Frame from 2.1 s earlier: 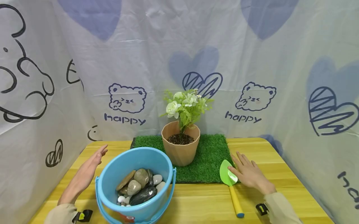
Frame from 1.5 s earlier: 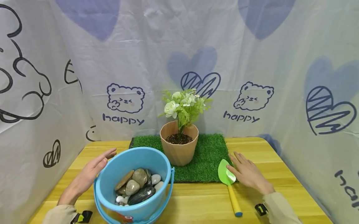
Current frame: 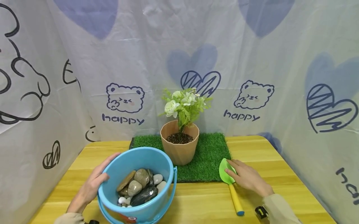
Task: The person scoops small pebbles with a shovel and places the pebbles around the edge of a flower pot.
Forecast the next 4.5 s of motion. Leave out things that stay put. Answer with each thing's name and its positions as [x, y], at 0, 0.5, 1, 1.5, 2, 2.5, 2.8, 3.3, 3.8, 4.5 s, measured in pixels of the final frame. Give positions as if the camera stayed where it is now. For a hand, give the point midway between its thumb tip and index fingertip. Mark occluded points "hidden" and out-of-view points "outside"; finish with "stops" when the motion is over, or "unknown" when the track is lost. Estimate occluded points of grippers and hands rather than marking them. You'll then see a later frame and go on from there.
blue plastic bucket: [137, 185] [145, 185] [159, 183] [170, 183] [179, 183] [185, 183] stops
green toy shovel with yellow handle: [230, 182] [230, 182] [230, 182] [230, 182] [230, 182] [230, 182] [231, 181] [234, 171] [223, 152] [199, 162]
flat brown pebble: [126, 180] [133, 180] [144, 178] [154, 177] [162, 177] [167, 176] stops
rounded grey-brown pebble: [142, 177] [148, 176] [160, 175] [170, 175] [177, 175] [182, 175] stops
left hand: [118, 160] [125, 160] [136, 159] [146, 157] [154, 156] [160, 155] stops
right hand: [223, 161] [223, 162] [225, 165] [226, 169] [225, 176] [228, 193] [231, 192] [234, 176] [224, 160] [206, 166]

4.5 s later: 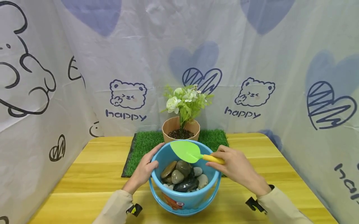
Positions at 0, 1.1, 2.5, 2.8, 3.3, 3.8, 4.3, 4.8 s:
green toy shovel with yellow handle: [200, 156] [194, 169] [189, 163] [189, 162] [191, 158] stops
flat brown pebble: [169, 169] [169, 169] [168, 170] [167, 168] [168, 158] stops
right hand: [206, 160] [204, 169] [196, 160] [197, 160] [197, 157] stops

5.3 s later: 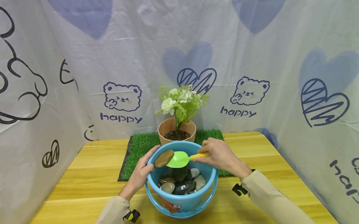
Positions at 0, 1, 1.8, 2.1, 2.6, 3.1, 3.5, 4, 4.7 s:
green toy shovel with yellow handle: [188, 159] [195, 153] [197, 151] [198, 148] [197, 140] [195, 134] [191, 133] [188, 134] [183, 132]
flat brown pebble: [164, 159] [171, 152] [172, 150] [172, 147] [174, 138] [174, 130] [172, 131] [169, 132] [165, 133]
right hand: [194, 156] [200, 152] [202, 149] [202, 147] [202, 139] [199, 136] [196, 136] [190, 133] [186, 132]

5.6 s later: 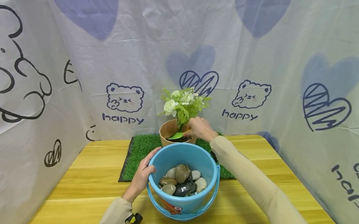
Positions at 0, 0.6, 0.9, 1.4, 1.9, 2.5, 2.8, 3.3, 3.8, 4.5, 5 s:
green toy shovel with yellow handle: [182, 134] [183, 136] [184, 136] [187, 136] [190, 136] [189, 139] [190, 140] [187, 145] stops
right hand: [186, 134] [188, 134] [189, 134] [191, 135] [194, 137] [193, 140] [194, 142] [193, 147] stops

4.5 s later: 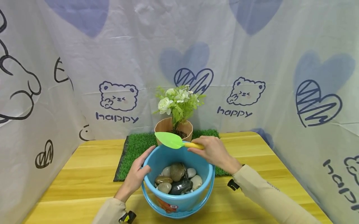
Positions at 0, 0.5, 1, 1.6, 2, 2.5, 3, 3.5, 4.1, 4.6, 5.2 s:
green toy shovel with yellow handle: [182, 144] [182, 144] [185, 147] [192, 153] [194, 157] [201, 161] [201, 167] [196, 163] [188, 162] [181, 163] [182, 163]
rounded grey-brown pebble: [177, 172] [177, 172] [177, 172] [177, 172] [177, 172] [177, 172] [177, 172] [173, 170] [165, 171] stops
right hand: [187, 146] [188, 146] [191, 148] [198, 154] [200, 156] [208, 158] [206, 159] [201, 157] [193, 158] [187, 160] [185, 160]

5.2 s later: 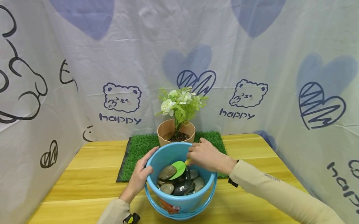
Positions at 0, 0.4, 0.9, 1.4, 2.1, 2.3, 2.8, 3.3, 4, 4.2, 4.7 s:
green toy shovel with yellow handle: [184, 164] [183, 165] [184, 161] [186, 159] [186, 159] [186, 159] [186, 158] [188, 157] [193, 150] [193, 145] [194, 137]
rounded grey-brown pebble: [167, 172] [165, 173] [165, 167] [166, 162] [165, 161] [165, 161] [166, 160] [167, 158] [172, 150] [173, 144] [175, 135]
right hand: [187, 161] [186, 162] [188, 158] [190, 155] [190, 156] [190, 156] [190, 154] [192, 153] [197, 147] [197, 143] [198, 136]

